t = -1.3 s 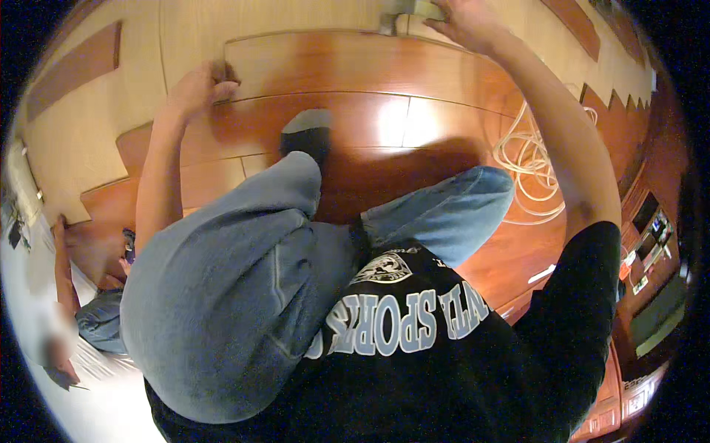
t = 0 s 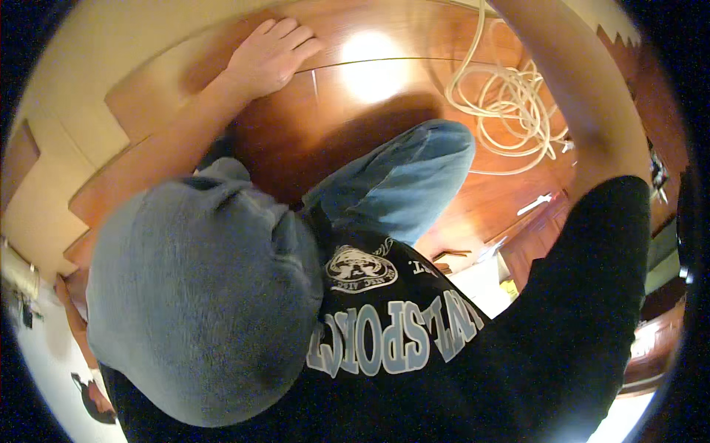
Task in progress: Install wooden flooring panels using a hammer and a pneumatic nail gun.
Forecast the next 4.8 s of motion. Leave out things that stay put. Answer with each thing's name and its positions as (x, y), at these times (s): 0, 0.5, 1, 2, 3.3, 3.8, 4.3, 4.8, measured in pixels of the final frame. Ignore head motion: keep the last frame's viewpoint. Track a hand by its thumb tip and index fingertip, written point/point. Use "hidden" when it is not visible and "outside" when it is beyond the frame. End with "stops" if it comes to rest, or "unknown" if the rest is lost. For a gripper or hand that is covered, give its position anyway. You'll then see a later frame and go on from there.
claw hammer with pale handle: hidden hidden outside (102, 168) (79, 143) stops
silver pneumatic nail gun: hidden hidden hidden hidden (388, 234) (373, 221) (391, 215) (446, 321)
left hand: (297, 56)/(317, 43) (299, 61)/(320, 52) (293, 75)/(308, 65) (105, 148)/(100, 147) (142, 108)/(146, 83) (179, 78)/(186, 59) (149, 189)/(144, 170) (123, 99)/(122, 97)
right hand: outside outside outside (298, 81)/(310, 34) (441, 227)/(441, 220) (374, 229)/(377, 238) (369, 220)/(379, 211) (458, 310)/(463, 288)

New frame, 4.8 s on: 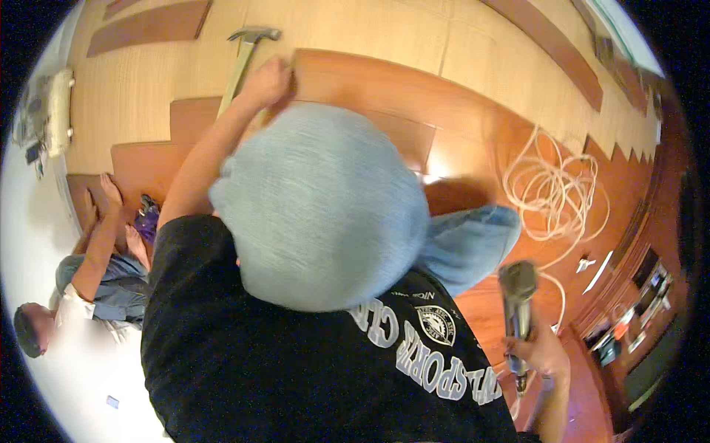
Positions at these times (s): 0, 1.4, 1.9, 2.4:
silver pneumatic nail gun: (518, 310) (390, 24) (456, 47) (509, 74)
left hand: (290, 66)/(284, 66) (296, 62)/(302, 51) (357, 63)/(367, 54) (433, 84)/(440, 78)
right hand: (505, 346)/(509, 327) (404, 67)/(404, 67) (459, 88)/(450, 81) (513, 120)/(505, 114)

